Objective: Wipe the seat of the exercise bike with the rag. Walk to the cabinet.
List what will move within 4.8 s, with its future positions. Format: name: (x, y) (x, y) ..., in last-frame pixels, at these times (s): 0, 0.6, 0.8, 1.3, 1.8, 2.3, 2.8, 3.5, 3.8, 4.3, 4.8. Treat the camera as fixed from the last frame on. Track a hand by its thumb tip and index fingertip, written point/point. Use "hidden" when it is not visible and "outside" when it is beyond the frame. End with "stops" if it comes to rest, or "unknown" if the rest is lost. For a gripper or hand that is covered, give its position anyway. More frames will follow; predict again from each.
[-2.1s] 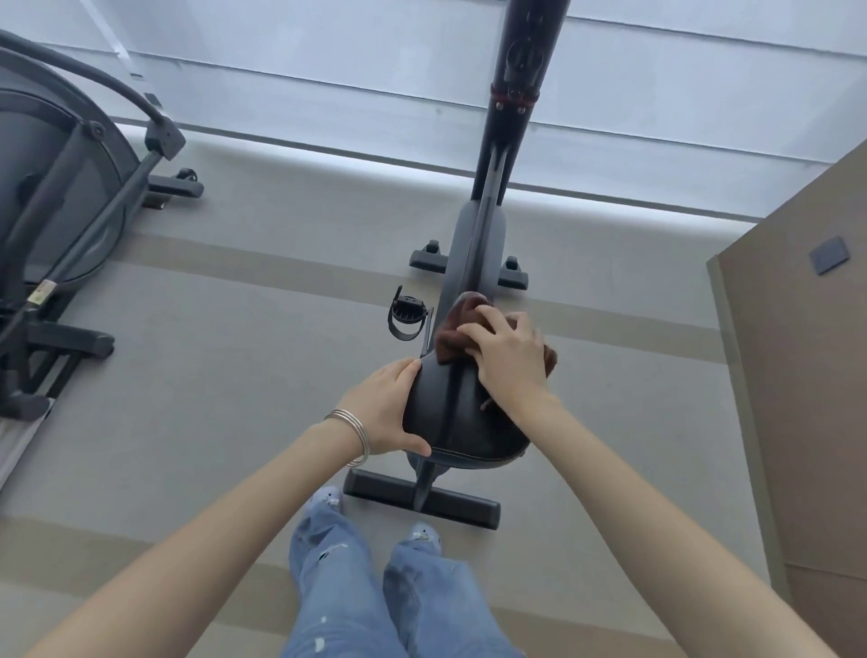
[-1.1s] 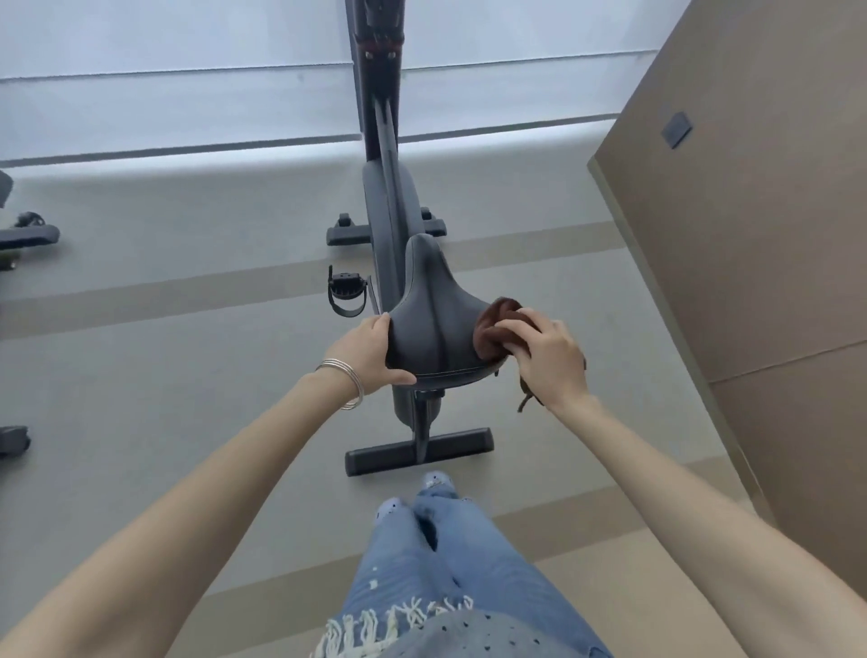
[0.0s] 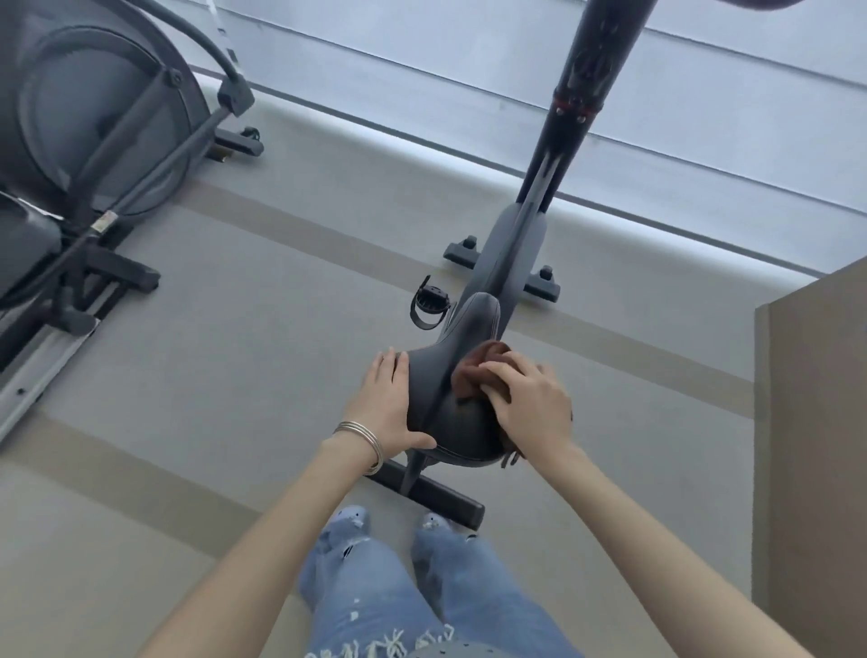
brown rag: (488, 373) (474, 330) (469, 307) (459, 355) (391, 366) (495, 398) (467, 421) (473, 313) (467, 403) (266, 561) outside
left hand: (439, 434)/(401, 344) (434, 437)/(399, 344) (435, 436)/(399, 344) (416, 425)/(396, 349) (365, 415)/(346, 339) (411, 431)/(415, 338) (410, 435)/(417, 344) (407, 429)/(405, 338) (398, 440)/(374, 371) (232, 617)/(166, 558) outside
right hand: (484, 381)/(484, 369) (472, 342)/(473, 338) (467, 310)/(464, 301) (459, 364)/(455, 354) (372, 364)/(375, 355) (495, 394)/(492, 381) (457, 437)/(460, 423) (468, 318)/(465, 311) (468, 421)/(462, 408) (276, 569)/(253, 547) outside

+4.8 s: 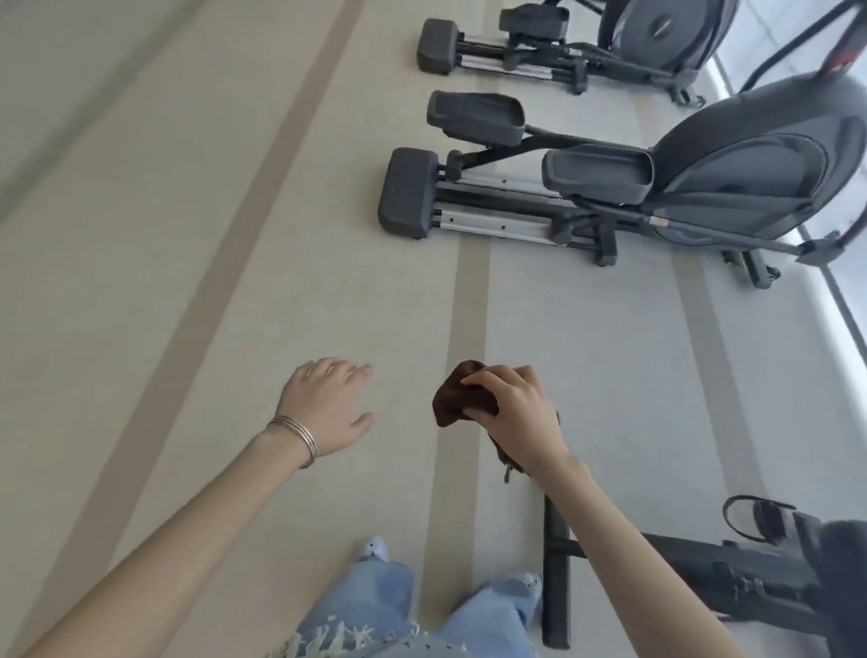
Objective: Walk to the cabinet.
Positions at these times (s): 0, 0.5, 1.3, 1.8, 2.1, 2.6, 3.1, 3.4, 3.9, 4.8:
brown rag: (469, 399) (292, 355) (188, 231) (94, 169) (22, 124) (26, 47) (41, 15) outside outside outside
left hand: (374, 407)/(373, 356) (195, 401)/(182, 359) (131, 278)/(107, 258) (40, 202)/(21, 182) outside outside outside outside outside outside
right hand: (468, 399)/(464, 377) (289, 360)/(277, 327) (200, 235)/(166, 219) (97, 174)/(74, 157) (23, 129)/outside (27, 50)/(5, 36) (41, 17)/(24, 6) outside outside outside

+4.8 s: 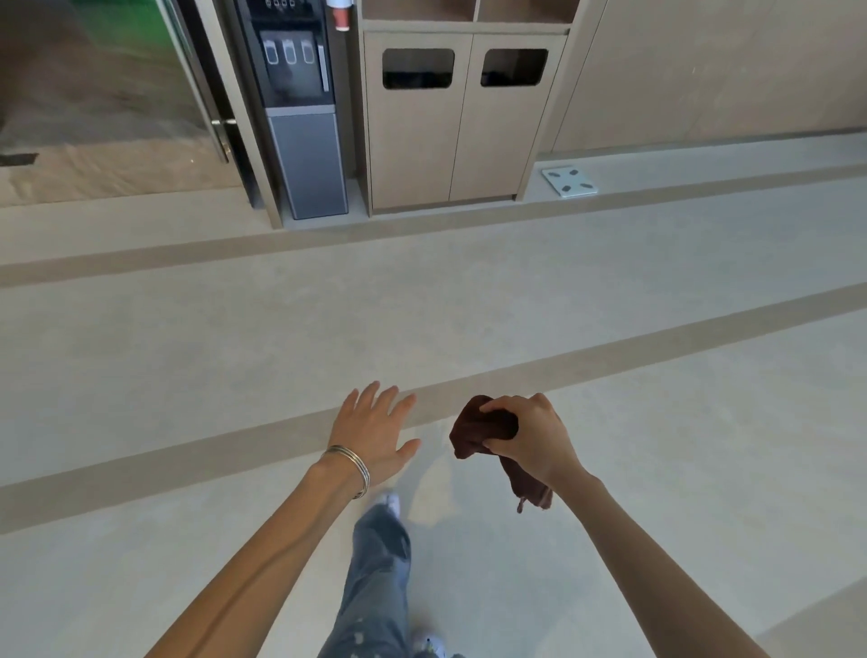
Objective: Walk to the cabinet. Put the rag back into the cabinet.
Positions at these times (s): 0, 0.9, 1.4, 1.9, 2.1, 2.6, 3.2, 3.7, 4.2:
brown rag: (488, 433) (469, 205) (504, 137) (520, 106) (521, 87) (532, 65) (556, 41) (544, 27) (522, 9)
left hand: (418, 432)/(412, 386) (425, 206)/(424, 185) (469, 142)/(465, 126) (491, 109)/(487, 96) (495, 91)/(491, 80) (512, 64)/(510, 55) (540, 48)/(537, 38) (524, 29)/(520, 18) (508, 16)/(505, 7)
right hand: (486, 437)/(480, 406) (469, 207)/(466, 189) (504, 138)/(500, 126) (519, 109)/(516, 96) (520, 89)/(518, 78) (531, 66)/(529, 56) (555, 41)/(551, 33) (543, 28)/(538, 19) (523, 8)/(515, 4)

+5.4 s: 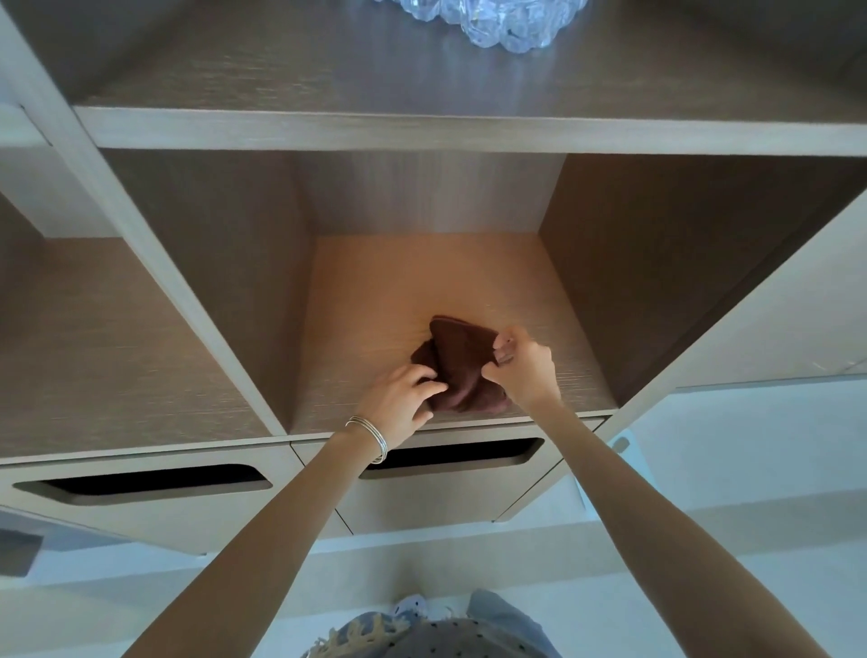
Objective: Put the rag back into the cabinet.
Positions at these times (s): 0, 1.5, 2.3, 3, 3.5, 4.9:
brown rag: (462, 364) (455, 355) (443, 368) (449, 376) (444, 375) (498, 314)
left hand: (430, 408)/(445, 380) (407, 337)/(418, 317) (404, 384)/(397, 367) (409, 369)/(400, 348) (423, 399)/(414, 348) (476, 357)/(472, 326)
right hand: (489, 370)/(496, 350) (500, 319)/(488, 303) (487, 403)/(481, 386) (481, 414)/(478, 395) (472, 427)/(465, 390) (543, 365)/(528, 345)

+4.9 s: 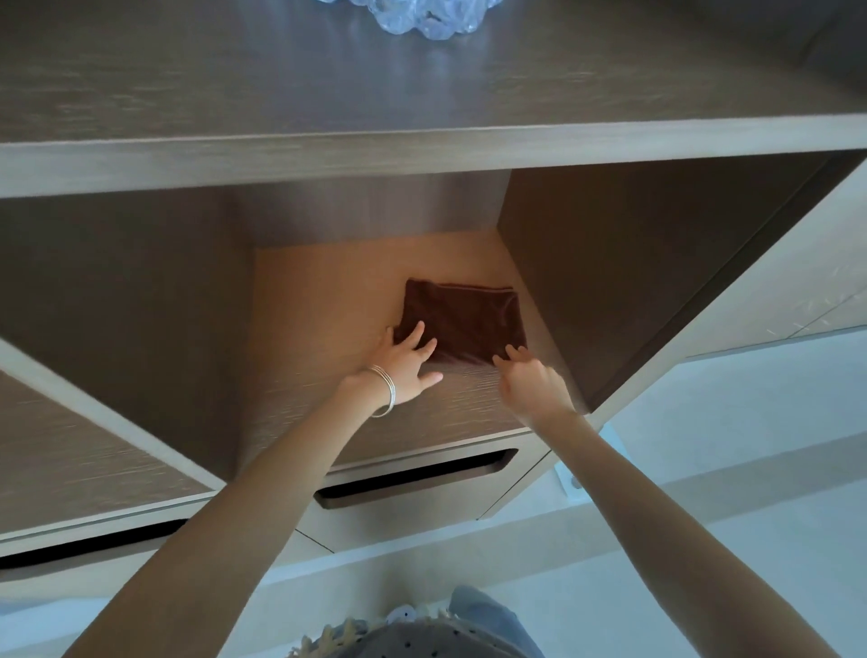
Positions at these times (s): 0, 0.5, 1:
brown rag: (461, 322) (470, 302) (474, 281)
left hand: (441, 371)/(434, 336) (440, 346)/(445, 317) (453, 318)/(445, 291)
right hand: (512, 373)/(495, 351) (509, 339)/(510, 318) (499, 325)/(503, 302)

